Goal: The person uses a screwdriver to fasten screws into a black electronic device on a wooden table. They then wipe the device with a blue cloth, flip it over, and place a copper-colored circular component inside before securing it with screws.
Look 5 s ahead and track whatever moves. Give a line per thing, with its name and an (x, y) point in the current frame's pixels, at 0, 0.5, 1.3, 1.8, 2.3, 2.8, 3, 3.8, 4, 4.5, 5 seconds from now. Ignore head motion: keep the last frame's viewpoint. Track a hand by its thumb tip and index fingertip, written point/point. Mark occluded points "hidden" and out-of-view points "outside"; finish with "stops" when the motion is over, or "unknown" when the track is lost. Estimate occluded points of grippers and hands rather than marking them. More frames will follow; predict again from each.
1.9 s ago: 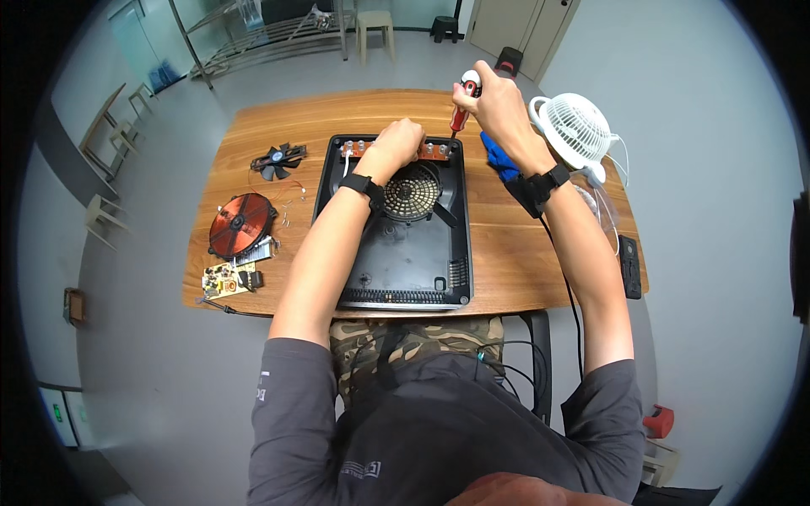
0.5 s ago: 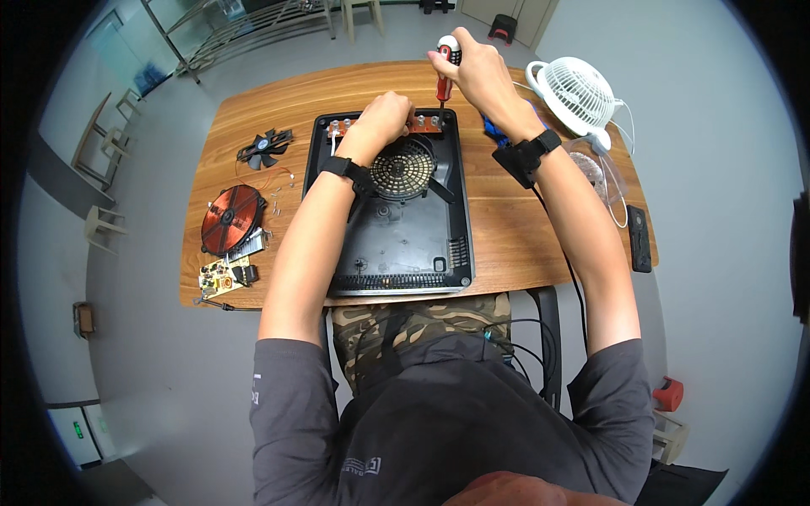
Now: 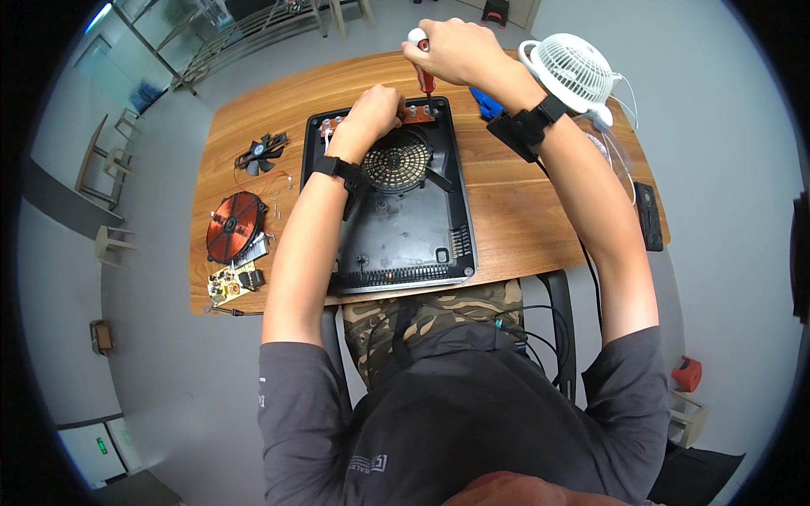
left hand: (393, 124)/(400, 112) (393, 123)/(399, 114) (393, 122)/(399, 114) (394, 125)/(401, 116) (395, 124)/(401, 115) (394, 124)/(400, 114) (393, 125)/(401, 114) (391, 124)/(398, 114) (393, 124)/(400, 115) (397, 125)/(399, 116) (419, 119)/(417, 110)
right hand: (409, 48)/(428, 37) (412, 45)/(424, 39) (423, 45)/(432, 37) (408, 53)/(412, 33) (419, 51)/(437, 37) (421, 54)/(438, 34) (415, 55)/(432, 35) (414, 55)/(434, 40) (416, 54)/(438, 41) (420, 59)/(439, 53) (423, 63)/(439, 52)

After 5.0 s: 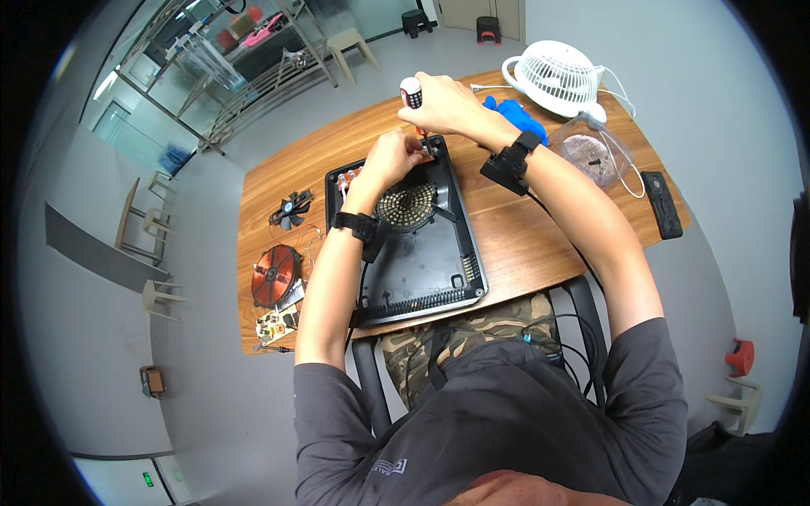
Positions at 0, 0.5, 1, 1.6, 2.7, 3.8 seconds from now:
red and white screwdriver: (419, 123) (425, 120) (423, 118) (386, 106) (430, 90) (422, 105)
left hand: (421, 159)/(418, 151) (429, 158)/(425, 153) (430, 158)/(421, 152) (363, 161)/(360, 160) (314, 200)/(309, 198) (427, 121)/(421, 115)
right hand: (406, 111)/(420, 96) (411, 107)/(427, 92) (414, 106)/(427, 88) (379, 92)/(400, 81) (421, 74)/(441, 63) (407, 100)/(425, 85)

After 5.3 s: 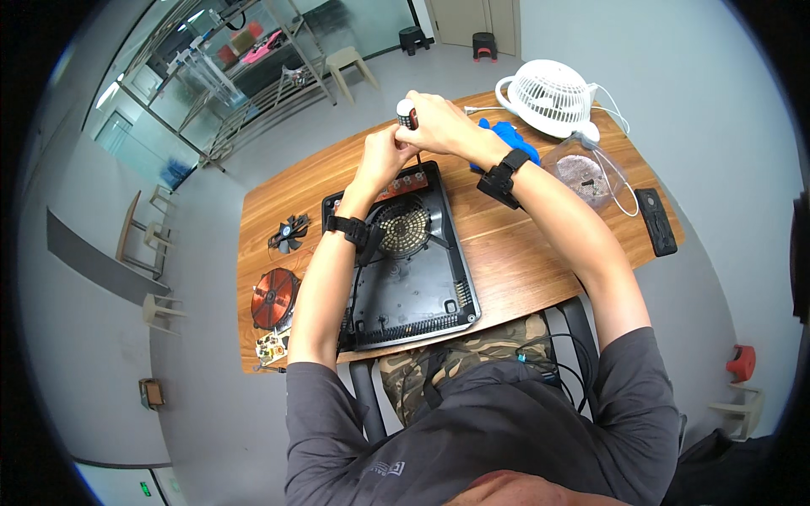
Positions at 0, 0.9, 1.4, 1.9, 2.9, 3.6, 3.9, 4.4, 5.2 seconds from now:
right hand: (401, 130)/(415, 113) (398, 133)/(409, 115) (397, 133)/(405, 117) (397, 134)/(406, 118) (396, 134)/(406, 115) (397, 133)/(408, 116) (397, 132)/(408, 115) (397, 131)/(407, 115) (380, 121)/(405, 110)

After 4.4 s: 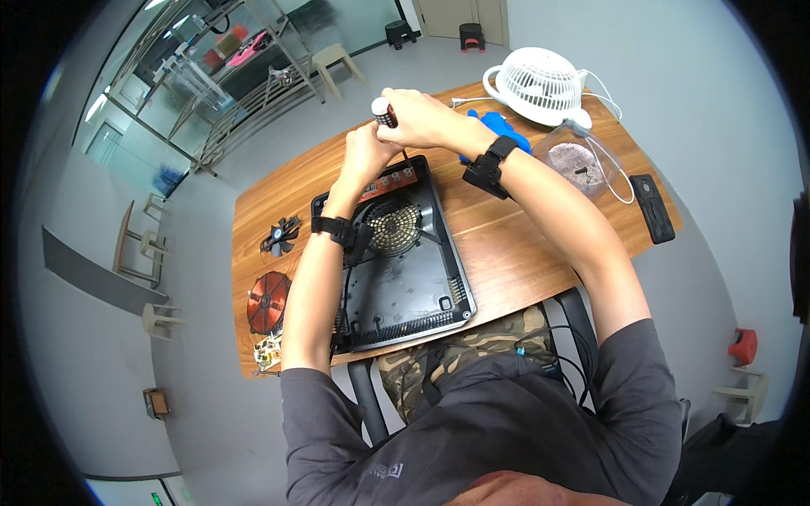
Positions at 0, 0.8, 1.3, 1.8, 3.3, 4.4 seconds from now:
right hand: (383, 127)/(392, 110) (364, 118)/(390, 104) (370, 119)/(389, 112) (371, 119)/(384, 102) (381, 117)/(395, 103) (370, 118)/(395, 100)

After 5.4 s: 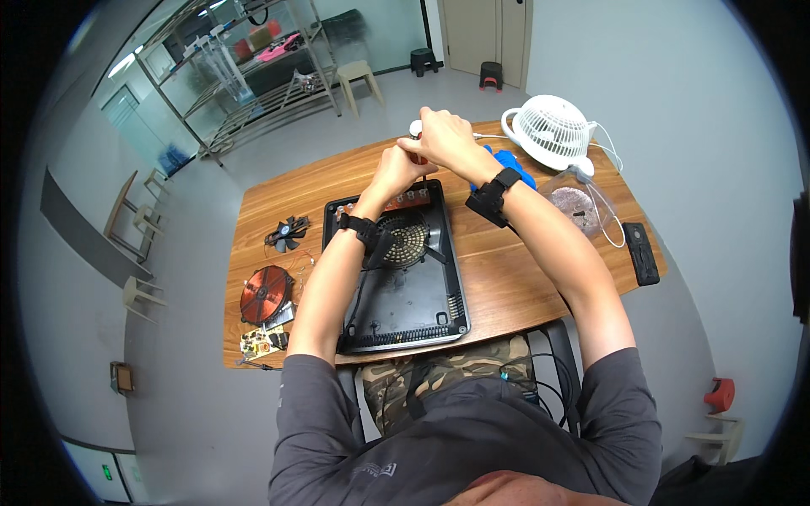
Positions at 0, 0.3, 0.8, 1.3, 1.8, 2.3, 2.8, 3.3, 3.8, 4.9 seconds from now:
red and white screwdriver: (419, 153) (419, 151) (418, 155) (420, 149) (415, 155) (417, 150) (414, 148) (400, 146) (458, 161) (468, 217)
left hand: (432, 166)/(419, 161) (433, 165)/(423, 160) (432, 166)/(420, 152) (429, 164)/(414, 153) (421, 168)/(411, 157) (419, 166)/(414, 154) (416, 197)/(409, 189) (390, 191)/(384, 188) (308, 255)/(296, 244) (304, 247)/(294, 243)
right hand: (409, 147)/(428, 125) (408, 150)/(426, 123) (408, 147)/(425, 126) (406, 146)/(428, 126) (401, 157)/(415, 150) (405, 153)/(417, 149) (402, 150)/(414, 151) (394, 143)/(411, 149) (455, 151)/(473, 158) (464, 214)/(486, 207)

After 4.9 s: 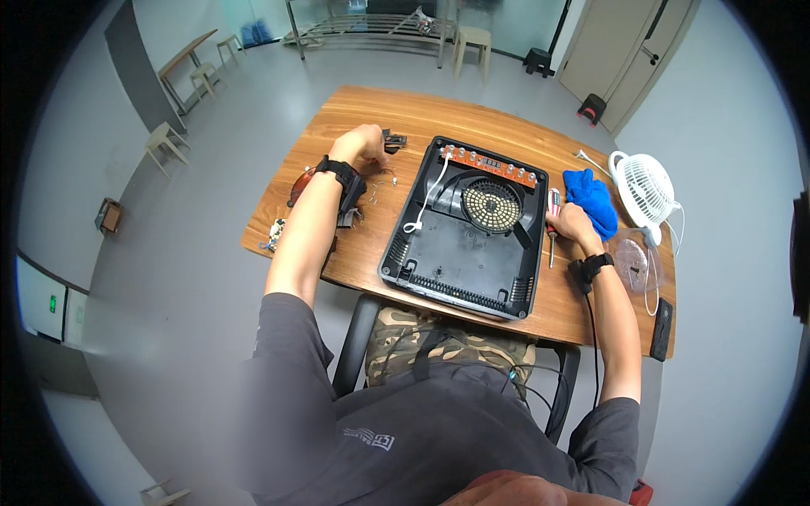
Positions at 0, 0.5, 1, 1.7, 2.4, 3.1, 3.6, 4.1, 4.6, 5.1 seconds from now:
orange control board with white cable: (489, 164) (489, 164) (492, 165) (431, 107) (405, 126) stops
blue cloth: (591, 201) (591, 201) (591, 201) (591, 201) (591, 201) (591, 201) (581, 201) (551, 168) (527, 182) (529, 176)
left hand: (385, 165)/(376, 157) (451, 169)/(459, 146) (451, 160)/(455, 149) (390, 110)/(394, 96) (370, 122)/(376, 117) (386, 146)/(388, 127) (451, 274)/(475, 227) (450, 289)/(476, 238) stops
right hand: (545, 215)/(562, 220) (543, 182)/(559, 183) (523, 185)/(525, 171) (467, 121)/(469, 109) (438, 135)/(437, 131) (513, 130)/(513, 122) (570, 201)/(581, 183) (550, 165)/(556, 146) (509, 194)/(516, 166) (507, 192)/(516, 168)

